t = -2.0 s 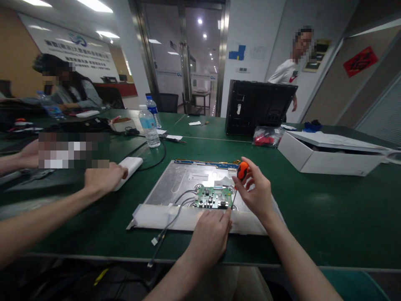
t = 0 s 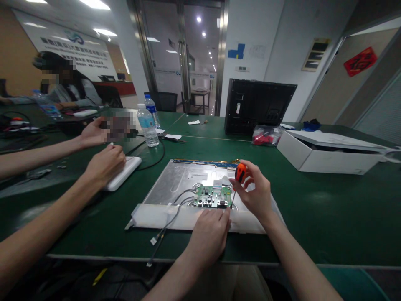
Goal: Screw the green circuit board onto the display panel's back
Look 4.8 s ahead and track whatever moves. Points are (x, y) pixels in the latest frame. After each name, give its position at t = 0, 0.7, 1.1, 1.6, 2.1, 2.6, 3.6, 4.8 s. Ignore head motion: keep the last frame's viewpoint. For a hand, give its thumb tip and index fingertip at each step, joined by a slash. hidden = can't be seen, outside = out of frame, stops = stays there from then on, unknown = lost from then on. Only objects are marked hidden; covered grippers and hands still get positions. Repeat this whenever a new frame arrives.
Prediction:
left hand: (225, 222)/(230, 212) (226, 219)/(231, 212) (230, 205)/(232, 205) stops
right hand: (232, 179)/(239, 165) (235, 176)/(240, 158) (236, 176)/(241, 157) (237, 176)/(241, 156) (237, 176)/(240, 157) stops

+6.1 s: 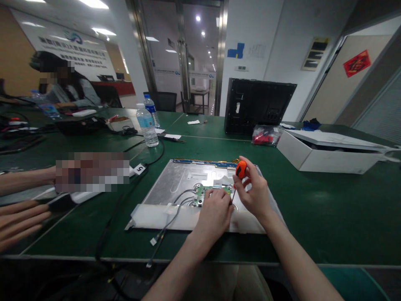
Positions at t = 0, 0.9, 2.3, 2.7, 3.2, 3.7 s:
orange-handled screwdriver: (241, 171) (242, 171) (249, 170) (258, 198) (264, 211) (306, 216)
silver display panel: (204, 193) (204, 193) (204, 193) (204, 193) (215, 196) (246, 205)
green circuit board: (214, 196) (213, 197) (213, 197) (214, 197) (214, 197) (253, 207)
left hand: (230, 205)/(231, 207) (228, 205)/(231, 208) (229, 208)/(233, 203) (193, 214)/(189, 199) (173, 203)/(166, 197) (195, 210)/(190, 203)
right hand: (235, 177)/(238, 158) (238, 177)/(238, 157) (243, 173)/(247, 157) (258, 199)/(254, 192) (262, 210)/(260, 203) (301, 215)/(300, 215)

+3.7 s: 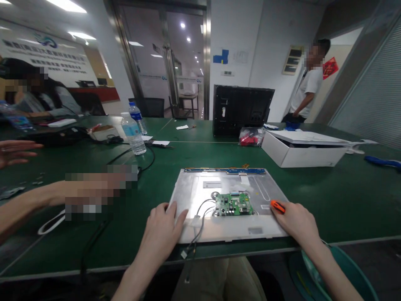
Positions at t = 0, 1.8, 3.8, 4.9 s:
orange-handled screwdriver: (279, 207) (307, 183) (329, 200) (322, 197)
silver display panel: (227, 202) (298, 197) (318, 196) (352, 193)
green circuit board: (234, 204) (307, 200) (327, 197) (364, 195)
left hand: (180, 212)/(176, 206) (273, 217)/(262, 208) (295, 214)/(287, 206) (280, 207)/(283, 200)
right hand: (274, 206)/(275, 207) (297, 181)/(302, 187) (318, 198)/(318, 199) (318, 199)/(325, 206)

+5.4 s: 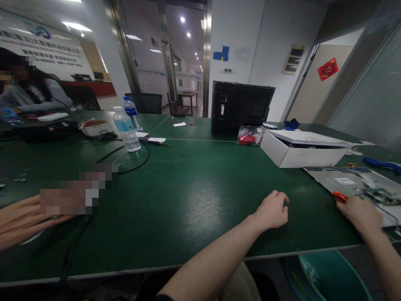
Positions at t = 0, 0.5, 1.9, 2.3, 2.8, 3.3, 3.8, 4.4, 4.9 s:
orange-handled screwdriver: hidden hidden (281, 211) (283, 220) (268, 224) (239, 217) (236, 221) (237, 201) (245, 215)
silver display panel: hidden hidden (236, 212) (216, 212) (205, 212) (202, 213) stops
green circuit board: hidden hidden (246, 213) (225, 214) (212, 216) (207, 214) (207, 214) (207, 200) (206, 214)
left hand: (288, 209)/(289, 203) (286, 206)/(287, 201) (195, 197)/(195, 184) (174, 195)/(175, 185) (177, 208)/(181, 204) (180, 213)/(190, 208) (185, 211)/(194, 210) (181, 204)/(190, 202) (180, 211)/(185, 205)

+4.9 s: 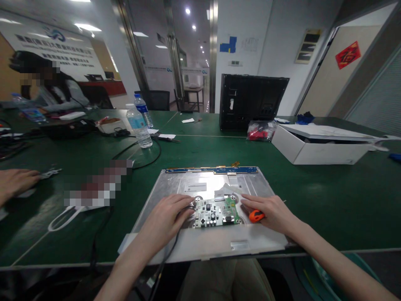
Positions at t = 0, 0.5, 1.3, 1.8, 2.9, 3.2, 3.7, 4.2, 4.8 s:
orange-handled screwdriver: (257, 216) (251, 225) (249, 216) (244, 197) (242, 187) (237, 186) (231, 180) (205, 183) (186, 187)
left hand: (191, 210)/(196, 203) (193, 223)/(195, 210) (173, 210)/(177, 216) (151, 199)/(157, 203) (185, 195)/(186, 200) (184, 185)/(189, 190) (173, 193)/(178, 196) (188, 206)/(191, 202) (188, 209)/(192, 202)
right hand: (255, 214)/(239, 204) (245, 225)/(232, 215) (256, 216)/(243, 212) (246, 202)/(239, 198) (239, 191)/(238, 193) (237, 190)/(236, 191) (229, 185)/(228, 186) (204, 188)/(202, 188) (182, 191)/(179, 188)

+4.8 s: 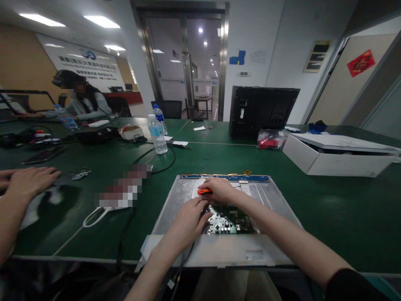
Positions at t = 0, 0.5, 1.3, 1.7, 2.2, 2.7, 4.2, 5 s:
orange-handled screwdriver: (205, 191) (208, 192) (212, 193) (215, 195) (246, 170) (242, 172) (241, 174) (241, 176)
left hand: (209, 213)/(212, 207) (209, 210)/(211, 207) (203, 208)/(207, 207) (207, 206)/(208, 209) (208, 207)/(211, 211) (206, 208)/(214, 208) (211, 206)/(219, 208) (212, 205)/(217, 205)
right hand: (202, 196)/(199, 192) (207, 199)/(207, 194) (206, 204)/(208, 200) (209, 204)/(215, 203) (241, 161)/(232, 170) (238, 161)/(228, 177) stops

